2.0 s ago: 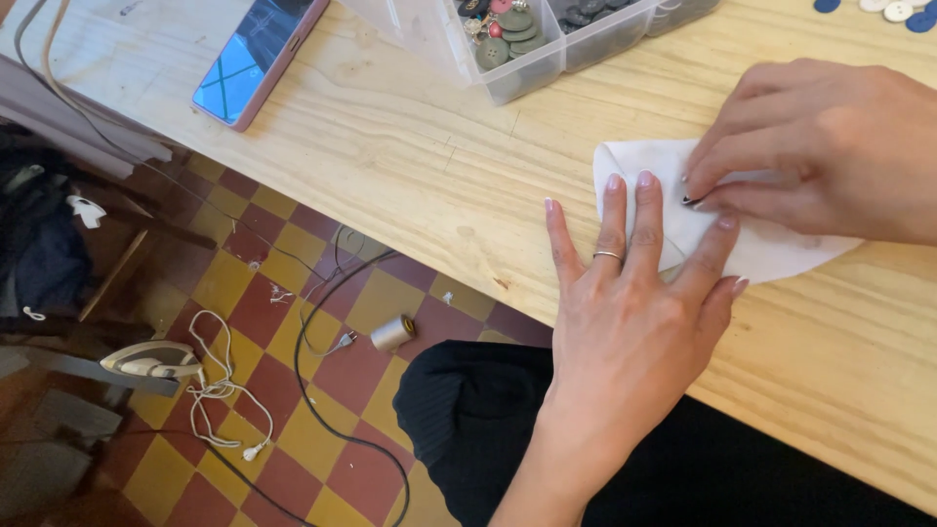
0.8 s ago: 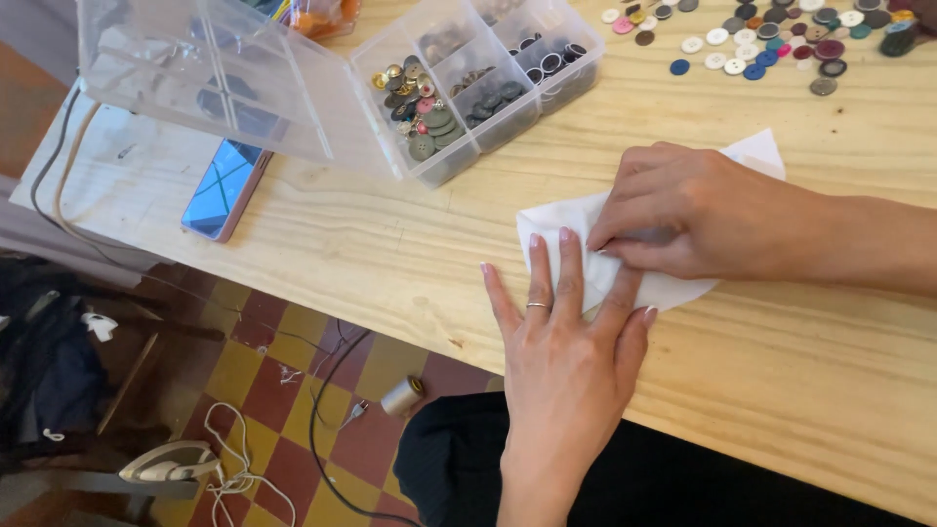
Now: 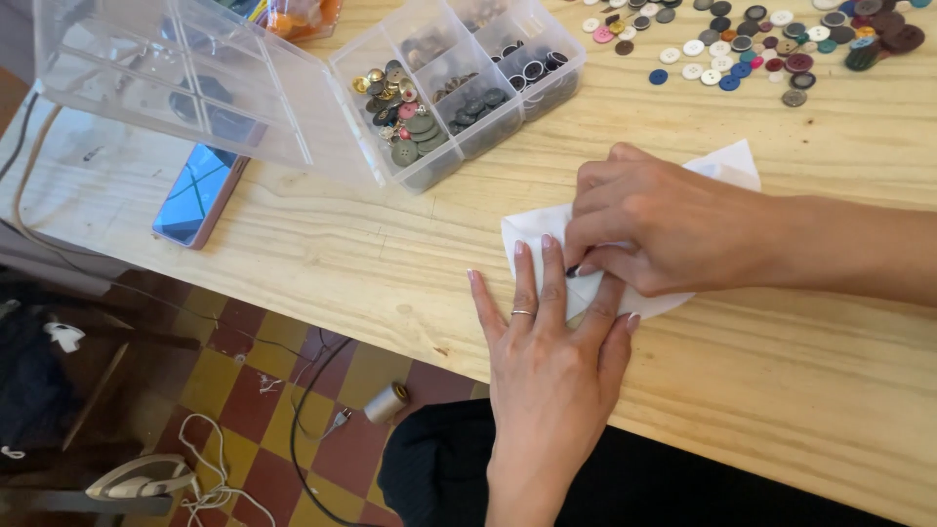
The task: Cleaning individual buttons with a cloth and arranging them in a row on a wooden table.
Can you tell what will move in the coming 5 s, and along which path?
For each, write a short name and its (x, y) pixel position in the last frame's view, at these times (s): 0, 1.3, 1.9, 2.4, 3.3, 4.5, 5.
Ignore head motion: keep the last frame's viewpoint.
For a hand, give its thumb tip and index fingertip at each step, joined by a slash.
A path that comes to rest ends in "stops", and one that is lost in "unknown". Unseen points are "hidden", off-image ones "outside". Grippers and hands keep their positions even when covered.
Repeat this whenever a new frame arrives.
black white-rimmed button: (572, 271) outside outside (922, 321) stops
black white-rimmed button: hidden outside outside outside outside hidden (900, 291)
left hand: (630, 317)/(622, 271) (612, 328)/(614, 275) (604, 326)/(606, 278) outside outside outside outside
right hand: (579, 265)/(580, 270) outside outside outside outside unknown

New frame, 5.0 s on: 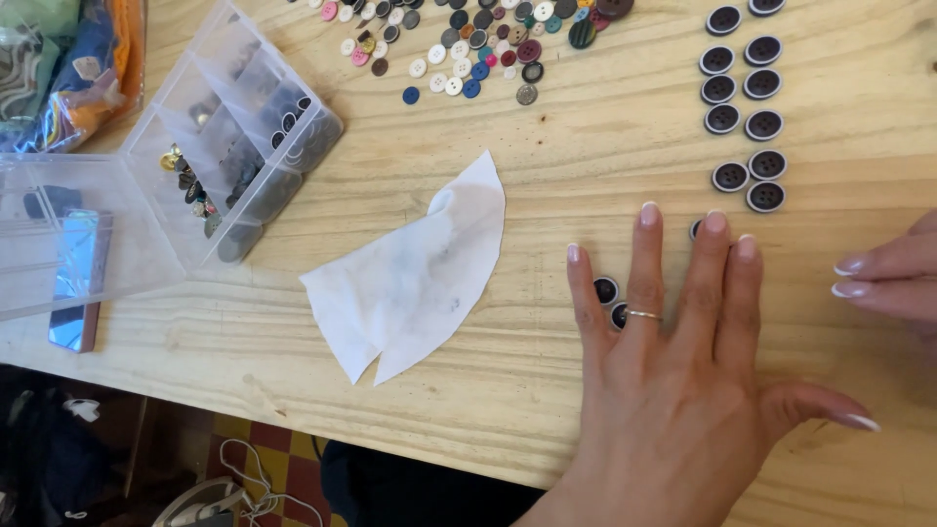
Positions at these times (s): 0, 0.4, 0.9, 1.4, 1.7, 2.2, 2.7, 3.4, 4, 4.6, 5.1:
black white-rimmed button: (701, 230) (633, 257) stops
black white-rimmed button: (764, 196) (764, 196) (693, 226) hidden hidden hidden (651, 240) stops
black white-rimmed button: (729, 177) (729, 177) (656, 210) hidden hidden hidden hidden hidden hidden (621, 227) (621, 227)
black white-rimmed button: (722, 119) (722, 119) (722, 119) (722, 119) (722, 119) (706, 107) hidden hidden hidden (613, 189) (613, 189)
black white-rimmed button: (763, 126) (763, 126) (763, 126) (763, 126) (736, 125) hidden hidden hidden hidden (639, 169) (639, 169)
black white-rimmed button: (717, 89) (717, 89) (717, 89) (717, 89) (717, 89) (699, 80) (651, 131) hidden hidden (621, 143) (621, 143)
black white-rimmed button: (761, 83) (761, 83) (761, 83) (761, 83) (761, 83) (761, 83) (761, 83) (700, 132) (687, 148) (676, 162) (676, 162)
black white-rimmed button: (716, 60) (716, 60) (716, 60) (716, 60) (716, 60) (716, 60) (716, 60) (676, 110) (664, 127) (654, 141) (654, 141)
black white-rimmed button: (763, 51) (763, 51) (763, 51) (763, 51) (763, 51) (763, 51) (763, 51) (763, 51) (727, 81) (705, 141) (705, 141)
black white-rimmed button: (766, 4) (766, 4) (766, 4) (766, 4) (766, 4) (766, 4) (766, 4) (766, 4) (766, 4) outside (723, 79)
black white-rimmed button: outside outside outside outside outside outside outside outside outside (738, 0) (726, 38)
left hand: (878, 415)/(749, 239) (819, 377)/(718, 239) (775, 325)/(703, 232) (787, 261)/(773, 144) (776, 271)/(766, 149) (740, 228)/(712, 117) (690, 238)/(662, 147) (778, 251)/(690, 116) (816, 213)/(724, 57) (774, 50)/outside (744, 141)/(739, 47)
right hand: (877, 308)/(844, 286) (856, 305)/(845, 253) (865, 323)/(815, 318) (866, 301)/(814, 303) (855, 329)/(805, 320) (849, 330)/(793, 324) (842, 345)/(783, 327) (842, 366)/(779, 331) (831, 377)/(768, 343) (841, 380)/(765, 353) (834, 382)/(762, 357)

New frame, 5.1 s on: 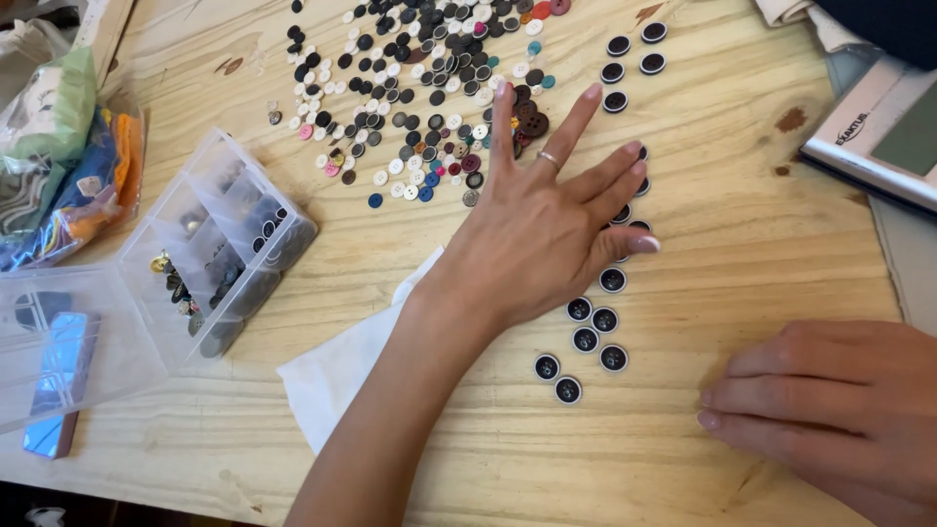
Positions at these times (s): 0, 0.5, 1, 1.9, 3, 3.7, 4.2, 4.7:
black white-rimmed button: (638, 154) (624, 177) (624, 177) (624, 177) (624, 177) hidden hidden hidden
black white-rimmed button: (615, 101) (615, 101) (618, 111) hidden (542, 180) hidden hidden hidden
black white-rimmed button: (612, 72) (612, 73) (611, 74) hidden (573, 176) hidden hidden hidden
black white-rimmed button: (653, 63) (653, 63) (653, 63) (659, 70) (573, 143) hidden hidden hidden
black white-rimmed button: (618, 45) (618, 45) (618, 45) (617, 46) (529, 144) hidden hidden hidden
left hand: (656, 240)/(646, 163) (633, 138)/(624, 73) (634, 150)/(622, 80) (698, 103)/(670, 21) (421, 124)/(408, 148) (410, 302)/(399, 298) (325, 282)/(371, 298) (301, 254)/(327, 275)
right hand: (758, 441)/(701, 421) (754, 443)/(699, 422) (751, 443)/(695, 419) (758, 477)/(691, 433) unknown

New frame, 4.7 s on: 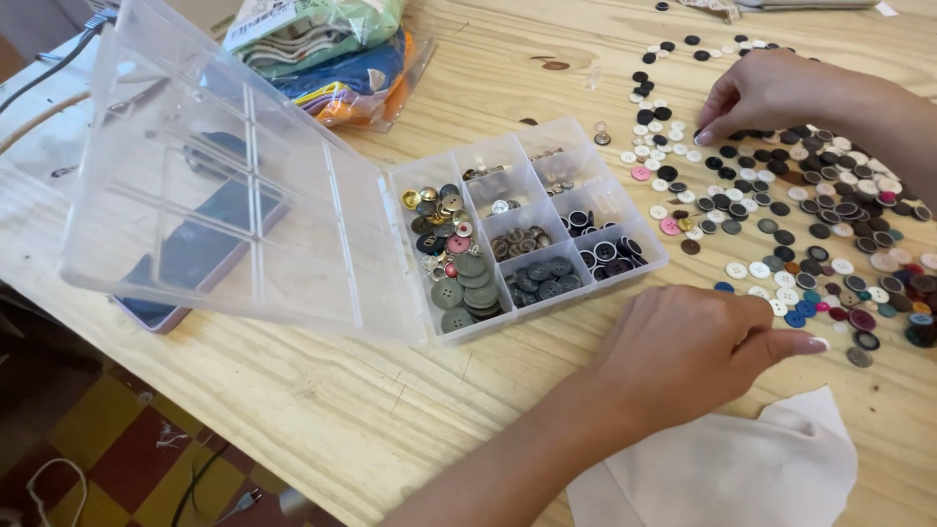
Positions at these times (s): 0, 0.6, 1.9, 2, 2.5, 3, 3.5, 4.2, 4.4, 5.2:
white cloth: (717, 471) (717, 471) (717, 471) (717, 471) (717, 471) (717, 471) outside outside outside outside
black white-rimmed button: hidden hidden hidden hidden (714, 139) (703, 484) (706, 518) hidden hidden hidden
left hand: (813, 343)/(727, 358) (798, 329)/(726, 337) (790, 323)/(716, 337) (792, 323)/(718, 339) (785, 320)/(718, 333) (709, 338)/(708, 337) (657, 486)/(637, 481) (669, 519)/(682, 494) (639, 509)/(675, 478) (699, 511)/(683, 490)
right hand: (698, 146)/(704, 137) (716, 145)/(707, 135) (700, 152)/(697, 137) (698, 152)/(698, 140) (712, 153)/(716, 140) (741, 499)/(728, 484) (791, 452)/(792, 445) (785, 523)/(752, 492) (789, 510)/(757, 485) (806, 495)/(774, 484)

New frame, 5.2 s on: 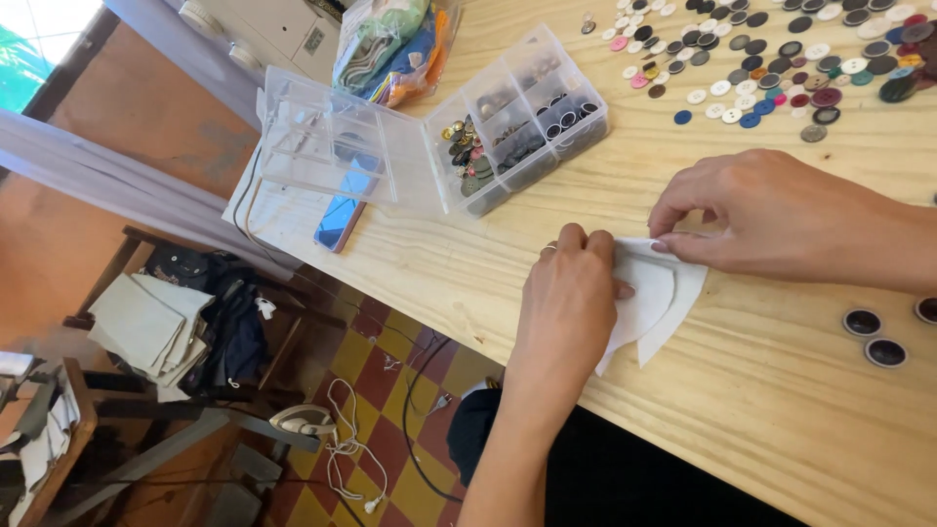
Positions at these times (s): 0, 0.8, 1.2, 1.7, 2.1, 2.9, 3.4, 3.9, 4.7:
white cloth: (656, 293) (657, 268) (629, 164) (657, 186) (654, 171) (625, 177) (629, 192) stops
left hand: (621, 282)/(605, 268) (594, 269)/(603, 254) (591, 126)/(598, 116) (615, 156)/(625, 136) (616, 140)/(615, 133) (592, 138)/(597, 128) (610, 147)/(609, 132) (608, 146)/(612, 135) (602, 149)/(603, 141)
right hand: (668, 243)/(662, 247) (679, 203)/(671, 208) (671, 138)/(646, 110) (653, 147)/(627, 134) (675, 120)/(625, 126) (669, 158)/(614, 129) (658, 166)/(620, 136) (657, 173)/(619, 144) (666, 176)/(617, 140)

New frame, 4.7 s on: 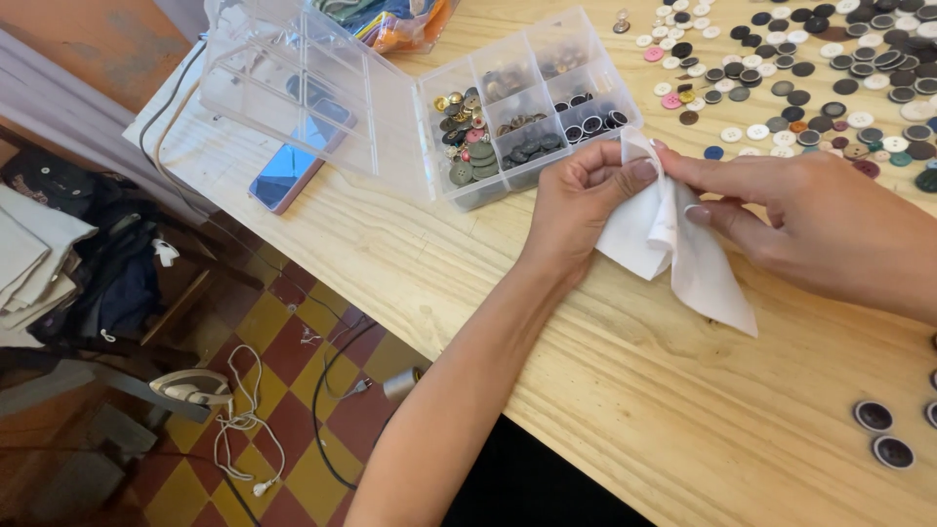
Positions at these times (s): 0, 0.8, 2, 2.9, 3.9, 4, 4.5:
white cloth: (669, 230) (671, 233) (678, 227) (691, 237) (682, 220) stops
black white-rimmed button: hidden hidden hidden (671, 177) (703, 165) (700, 170) (694, 166)
left hand: (654, 168)/(651, 158) (659, 175)/(651, 169) (654, 169)/(652, 168) (681, 192)/(658, 187) (637, 163)/(652, 160) (647, 158)/(639, 163) (602, 150)/(644, 184)
right hand: (712, 216)/(663, 161) (711, 221)/(665, 163) (730, 204)/(663, 160) (697, 187)/(680, 173) (716, 166)/(716, 165) (710, 170)/(714, 170) (696, 173)/(706, 161)

